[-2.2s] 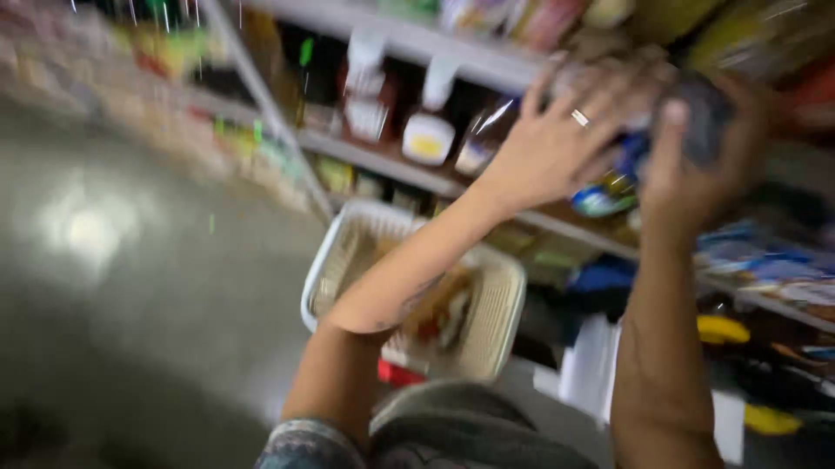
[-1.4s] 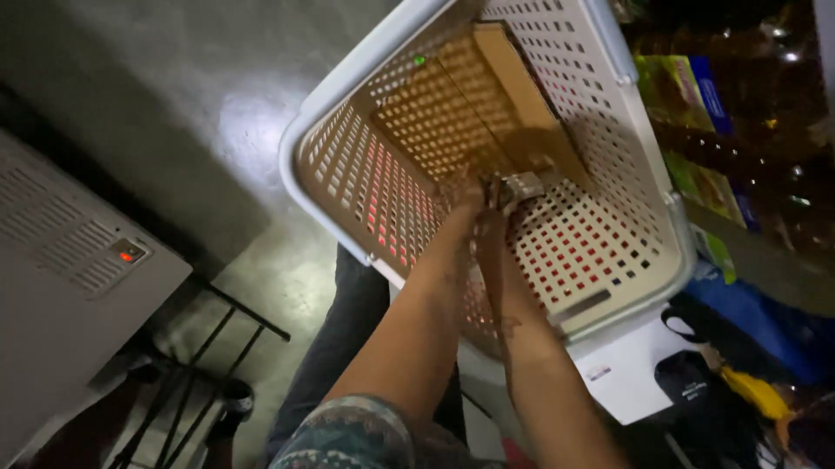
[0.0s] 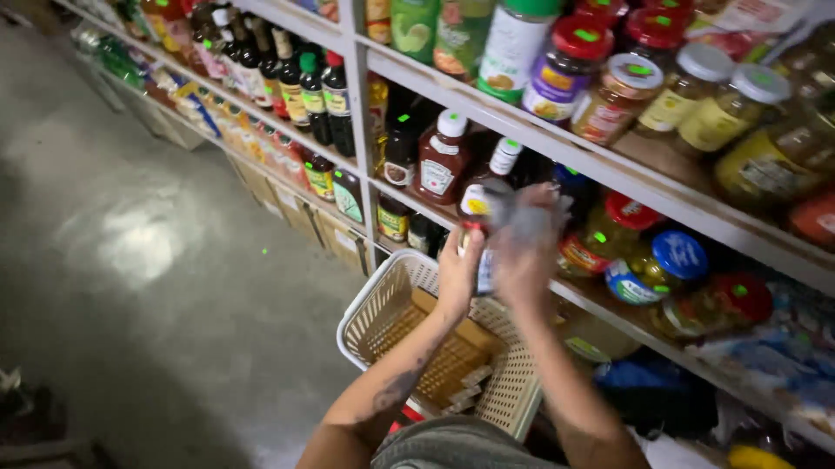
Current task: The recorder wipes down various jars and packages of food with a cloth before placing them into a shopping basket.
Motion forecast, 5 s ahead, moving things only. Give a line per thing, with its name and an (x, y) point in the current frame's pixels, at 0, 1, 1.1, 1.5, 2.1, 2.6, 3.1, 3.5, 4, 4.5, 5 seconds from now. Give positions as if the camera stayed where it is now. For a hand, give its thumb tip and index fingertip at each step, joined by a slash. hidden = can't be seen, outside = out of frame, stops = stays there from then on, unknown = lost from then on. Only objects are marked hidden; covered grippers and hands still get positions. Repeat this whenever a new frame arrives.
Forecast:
grey cloth: (524, 219) (554, 240) (584, 224) (577, 235) (562, 265) (550, 266) (620, 278) (651, 247) (684, 214) (713, 186) (707, 169)
pair of red-lidded jars with white labels: (480, 258) (531, 265) (542, 264) (531, 235) (533, 244) (510, 232) (559, 199) (737, 155) (706, 110) (697, 123) (690, 115)
left hand: (481, 232)/(484, 227) (554, 278)/(539, 241) (562, 291)/(539, 236) (538, 238)/(519, 208) (529, 248)/(523, 203) (438, 221)/(496, 187) (588, 212)/(521, 144) (724, 202)/(694, 71) (677, 138)/(663, 66) (663, 138)/(655, 76) (657, 140)/(642, 131)
right hand: (502, 232)/(519, 197) (539, 252)/(548, 221) (587, 222)/(592, 210) (550, 253)/(570, 244) (544, 286)/(540, 266) (561, 264)/(565, 246) (607, 273)/(623, 239) (688, 214)/(799, 177) (688, 164)/(758, 120) (692, 176)/(740, 156) (696, 184)/(720, 165)

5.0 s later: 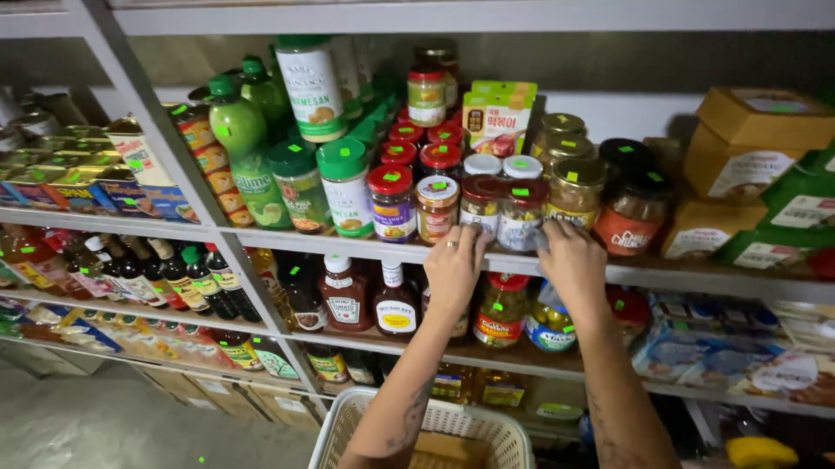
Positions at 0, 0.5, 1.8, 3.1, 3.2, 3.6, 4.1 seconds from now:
grey cloth: (540, 240) (532, 241) (595, 218) outside outside outside outside
gold-lidded garlic crunch jar: (573, 195) (573, 195) (569, 229) outside outside hidden hidden
left hand: (488, 237)/(475, 234) (484, 233)/(474, 232) (558, 230)/(551, 181) outside outside outside outside
right hand: (539, 253)/(546, 235) (536, 255)/(543, 239) (561, 212)/(585, 172) outside outside outside outside

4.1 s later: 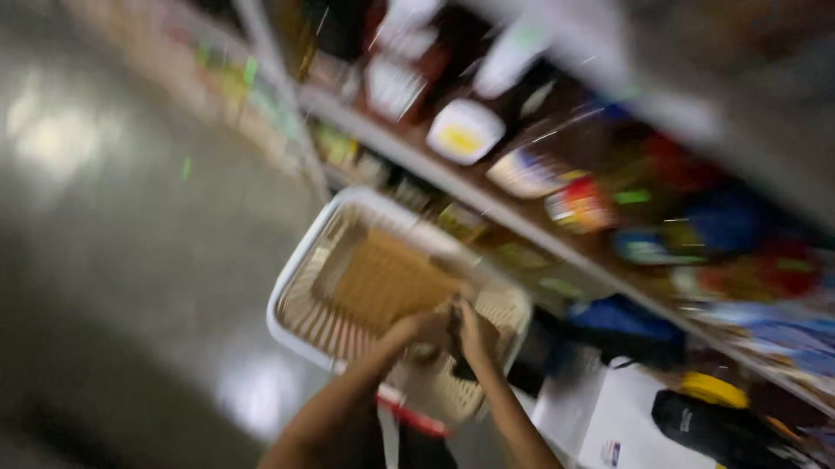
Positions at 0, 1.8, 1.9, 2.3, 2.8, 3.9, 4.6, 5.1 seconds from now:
grey cloth: (459, 349) (591, 375) (503, 349) (432, 329) hidden outside outside outside
gold-lidded garlic crunch jar: hidden (592, 326) (471, 315) hidden hidden hidden hidden (404, 305)
left hand: (470, 336)/(447, 305) (619, 358)/(553, 345) (503, 295)/(468, 301) (431, 260)/(426, 274) (414, 281)/(408, 280) outside outside outside
right hand: (458, 316)/(461, 314) (564, 361)/(585, 324) (481, 341)/(504, 290) (406, 304)/(418, 270) (422, 301)/(425, 279) outside outside outside

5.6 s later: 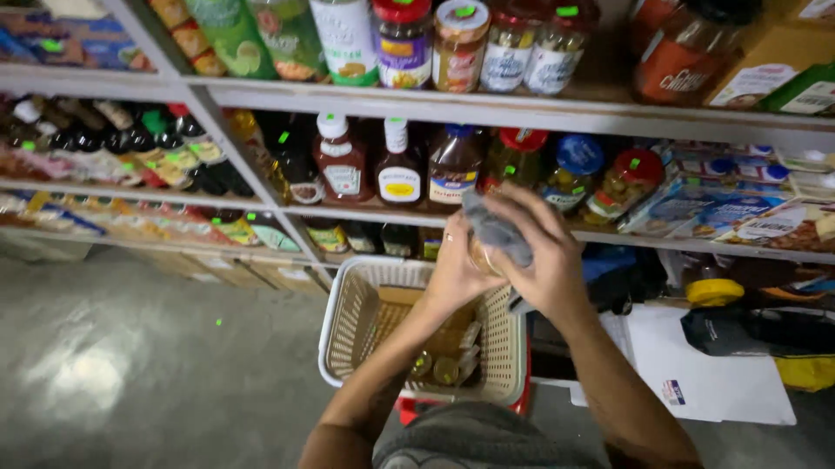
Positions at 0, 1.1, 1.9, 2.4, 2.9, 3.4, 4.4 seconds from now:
grey cloth: (498, 234) (519, 247) (473, 284) (469, 248) (488, 286) (498, 207) (508, 208)
gold-lidded garlic crunch jar: (485, 253) (484, 245) (455, 219) (437, 251) (461, 221) (471, 210) (483, 208)
left hand: (517, 278)/(480, 214) (493, 241)/(472, 229) (463, 229)/(425, 194) (443, 244)/(421, 215) (447, 208)/(429, 180) (483, 195)/(458, 174) (488, 189)/(470, 169)
right hand: (501, 237)/(508, 197) (503, 252)/(503, 222) (489, 210)/(483, 209) (458, 204)/(454, 211) (508, 214)/(498, 212) (491, 173)/(492, 175) (509, 169)/(511, 177)

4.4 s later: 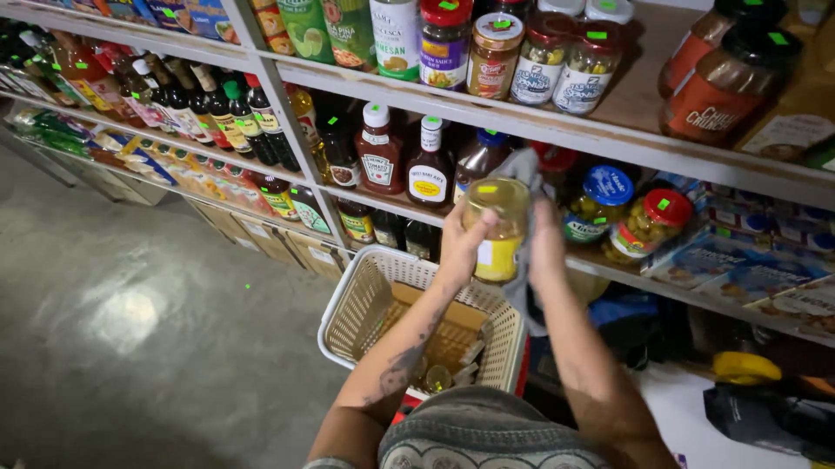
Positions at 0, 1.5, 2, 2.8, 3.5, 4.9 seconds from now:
grey cloth: (524, 234) (524, 220) (533, 234) (489, 202) (518, 242) (677, 89)
gold-lidded garlic crunch jar: (497, 229) (477, 211) (488, 229) (474, 226) (484, 205) (688, 39)
left hand: (499, 209)/(490, 188) (445, 177)/(476, 188) (507, 249)/(483, 193) (484, 213)/(471, 194) (432, 173)/(478, 178) (647, 120)/(641, 53)
right hand: (531, 197)/(535, 206) (545, 210)/(558, 196) (553, 196)/(560, 194) (503, 213)/(521, 186) (512, 257)/(509, 247) (635, 91)/(725, 46)

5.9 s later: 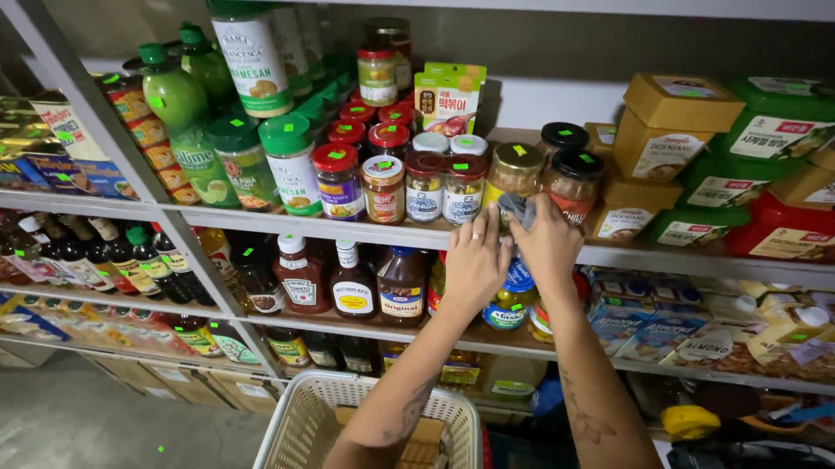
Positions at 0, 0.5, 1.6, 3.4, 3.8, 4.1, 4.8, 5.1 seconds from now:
grey cloth: (514, 208) (512, 211) (520, 219) hidden (441, 455) (431, 379) (449, 347) (466, 368)
gold-lidded garlic crunch jar: hidden hidden hidden hidden outside (412, 408) (413, 367) (427, 378)
gold-lidded garlic crunch jar: (513, 180) (515, 166) (513, 162) hidden hidden hidden (526, 181) (526, 181)
left hand: (509, 241)/(497, 206) (504, 238)/(501, 207) (508, 228)/(502, 226) (405, 426)/(392, 434) outside/(424, 448) (431, 438)/(394, 387) (427, 357)/(406, 334) (418, 351)/(413, 331)
right hand: (511, 221)/(533, 206) (513, 227)/(519, 192) (515, 232)/(507, 195) (423, 456)/(423, 439) outside/(443, 440) (428, 375)/(427, 355) (439, 359)/(450, 341) (446, 325)/(446, 327)

